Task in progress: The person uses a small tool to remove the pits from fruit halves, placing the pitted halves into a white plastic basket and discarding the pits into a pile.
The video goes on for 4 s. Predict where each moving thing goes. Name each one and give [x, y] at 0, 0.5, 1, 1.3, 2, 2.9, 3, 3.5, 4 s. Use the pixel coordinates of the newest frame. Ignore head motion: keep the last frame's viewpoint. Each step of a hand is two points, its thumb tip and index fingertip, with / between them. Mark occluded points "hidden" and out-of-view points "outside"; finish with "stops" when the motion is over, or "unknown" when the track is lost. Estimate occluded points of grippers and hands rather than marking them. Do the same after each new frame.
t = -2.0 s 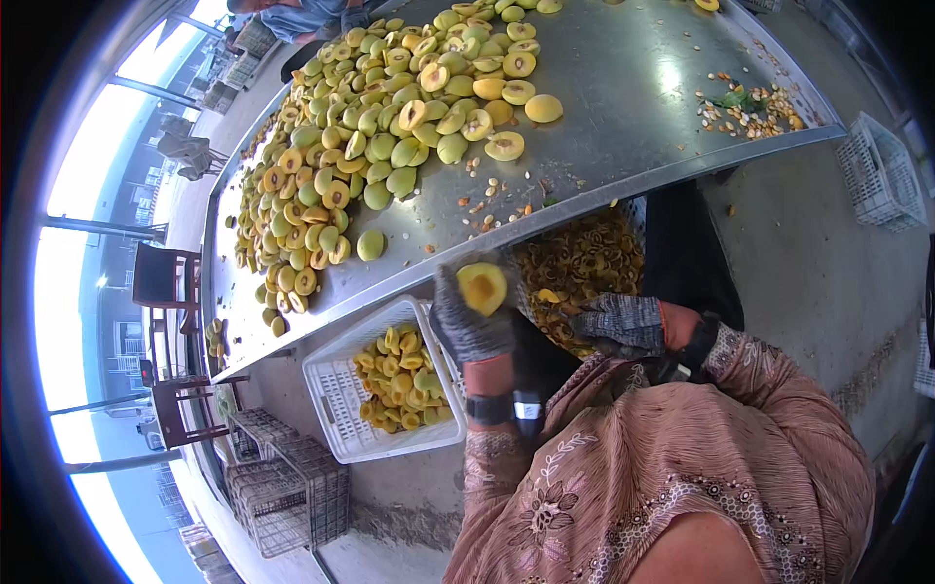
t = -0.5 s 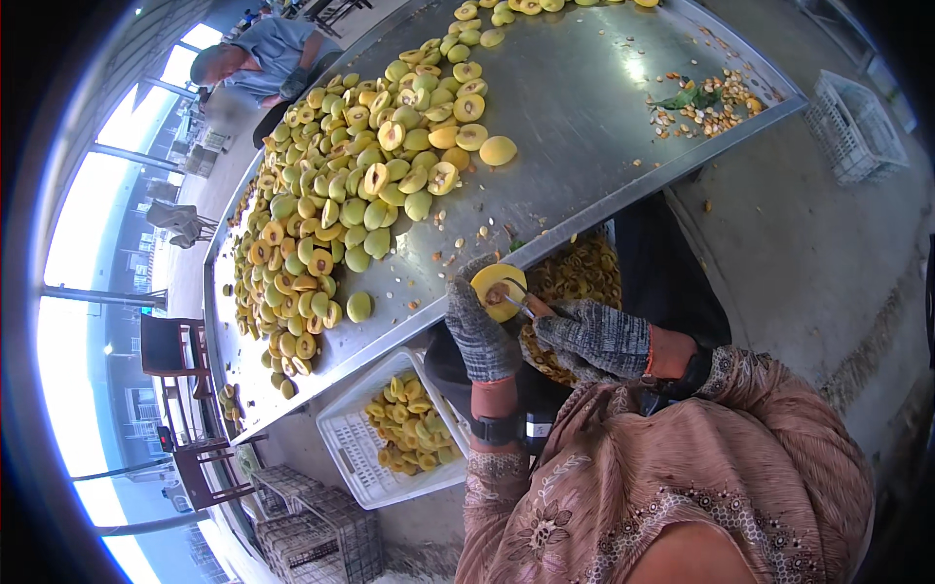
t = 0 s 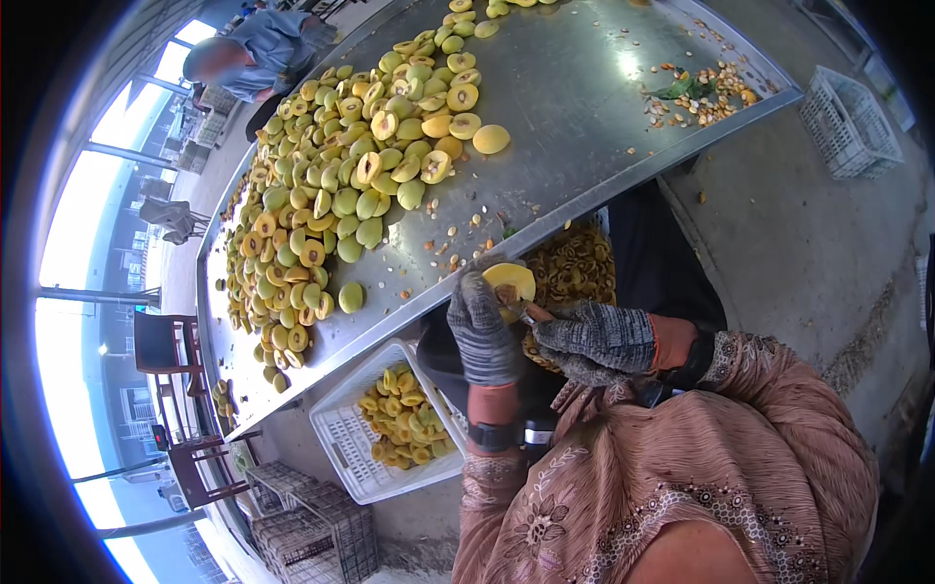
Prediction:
small pitting tool with wooden handle: [532, 310] [522, 349] [559, 322] [553, 305] [479, 313] [499, 337] stops
yellow-green fruit half: [508, 286] [508, 310] [404, 398] hidden hidden hidden hidden hidden hidden
yellow-green fruit half: [351, 296] [351, 296] [351, 296] [350, 293] [416, 303] [461, 320] [461, 320] [468, 323] [479, 315]
left hand: [465, 281]/[482, 268] [464, 293]/[495, 275] [361, 366]/[340, 371] [365, 300]/[347, 287] [402, 328]/[407, 285] [455, 323]/[434, 313] [455, 325]/[433, 312] [446, 309]/[462, 292] [466, 301]/[492, 292]
right hand: [565, 359]/[534, 345] [557, 359]/[533, 384] [562, 332]/[585, 345] [561, 319]/[575, 337] [493, 335]/[509, 355] [503, 372]/[489, 362] [507, 383]/[490, 364] [538, 367]/[514, 355] [525, 348]/[540, 389]

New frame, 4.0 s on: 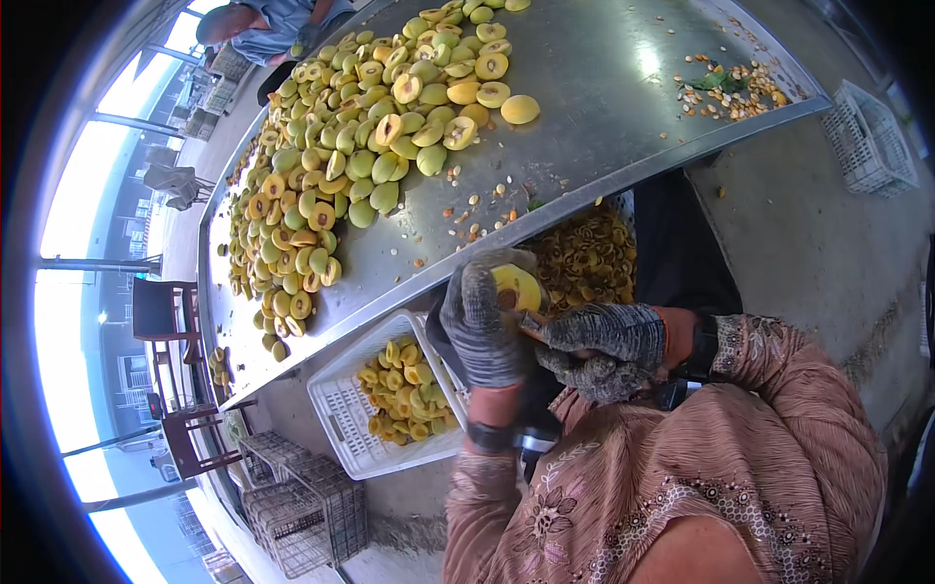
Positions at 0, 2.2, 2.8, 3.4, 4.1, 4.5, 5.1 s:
small pitting tool with wooden handle: [530, 321] [561, 293] [553, 322] [559, 324] [559, 330] [532, 309] [538, 329]
yellow-green fruit half: [361, 213] [393, 281] [518, 316] [531, 311] [535, 327] [508, 297] [529, 305]
left hand: [498, 274]/[521, 267] [401, 289]/[391, 260] [477, 315]/[505, 285] [483, 314]/[514, 275] [496, 309]/[524, 296] [493, 308]/[493, 272] [485, 279]/[524, 270]
right hand: [557, 328]/[568, 373] [590, 316]/[592, 334] [571, 346]/[575, 363] [573, 348]/[572, 329] [587, 339]/[587, 327] [551, 341]/[534, 327] [574, 373]/[547, 357]

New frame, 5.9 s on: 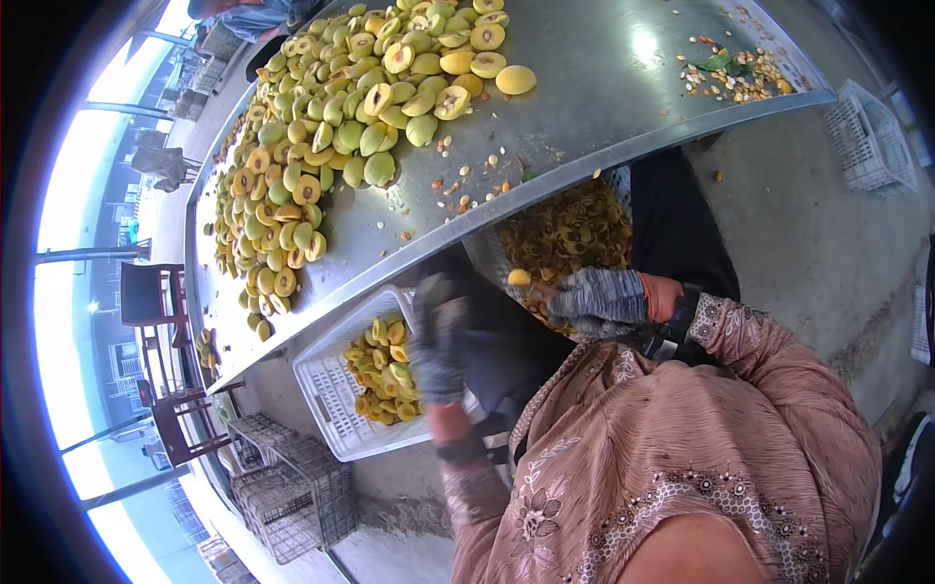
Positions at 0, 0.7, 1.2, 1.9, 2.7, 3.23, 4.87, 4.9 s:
small pitting tool with wooden handle: [545, 289] [558, 289] [568, 254] [541, 245] [506, 283] [524, 308] [571, 256] [573, 255]
yellow-green fruit half: [380, 169] [380, 169] [367, 172] [388, 208] [476, 266] [511, 287] hidden hidden
left hand: [451, 319]/[438, 301] [536, 302]/[532, 288] [371, 185]/[347, 171] [420, 223]/[392, 208] [450, 260]/[456, 244] [512, 268]/[505, 243] [342, 233]/[309, 215] [346, 220]/[315, 199]
right hand: [568, 320]/[553, 311] [590, 312]/[558, 297] [587, 281]/[571, 263] [563, 283]/[558, 274] [518, 312]/[499, 300] [552, 326]/[554, 360] [580, 275]/[592, 292] [583, 277]/[594, 293]

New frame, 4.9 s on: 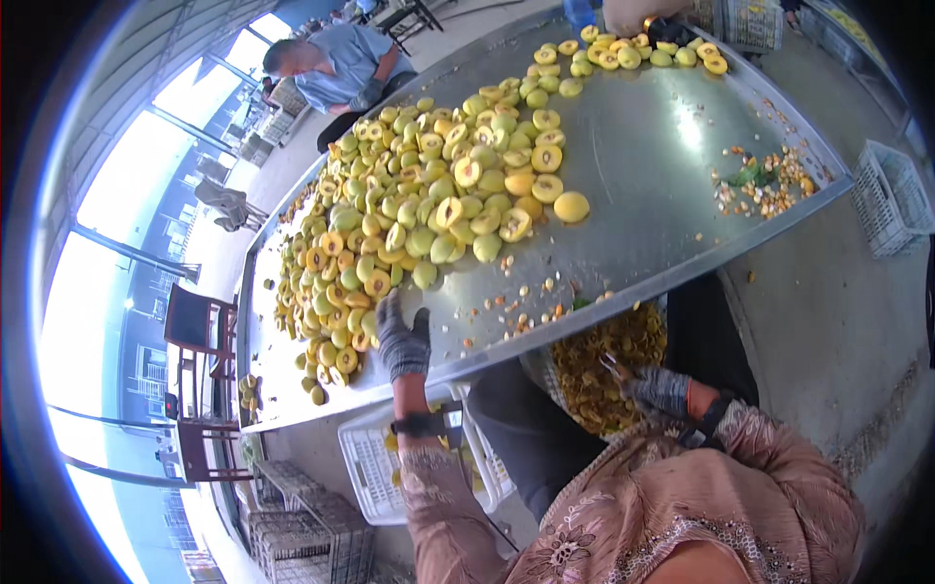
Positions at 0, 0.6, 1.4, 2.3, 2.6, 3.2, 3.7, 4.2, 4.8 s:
small pitting tool with wooden handle: [617, 368] [621, 360] [542, 387] [562, 421] [590, 411] [618, 368] [577, 350] [540, 391] [555, 409]
yellow-green fruit half: hidden hidden [520, 369] [551, 393] [494, 392] hidden hidden hidden hidden
yellow-green fruit half: hidden [479, 272] [479, 272] [479, 272] [479, 272] [480, 272] [487, 330] [509, 388] [530, 402]
left hand: [422, 316]/[396, 293] [463, 283]/[450, 272] [479, 368]/[503, 347] [513, 379]/[543, 360] [451, 389]/[478, 366] [473, 281]/[446, 264] [475, 321]/[487, 311] [477, 374]/[494, 353] [499, 379]/[523, 368]
right hand: [623, 388]/[632, 401] [628, 380]/[632, 397] [550, 413]/[556, 423] [583, 426]/[592, 444] [599, 415]/[598, 434] [625, 384]/[635, 405] [589, 373]/[584, 386] [550, 411]/[552, 428] [576, 455]/[567, 440]

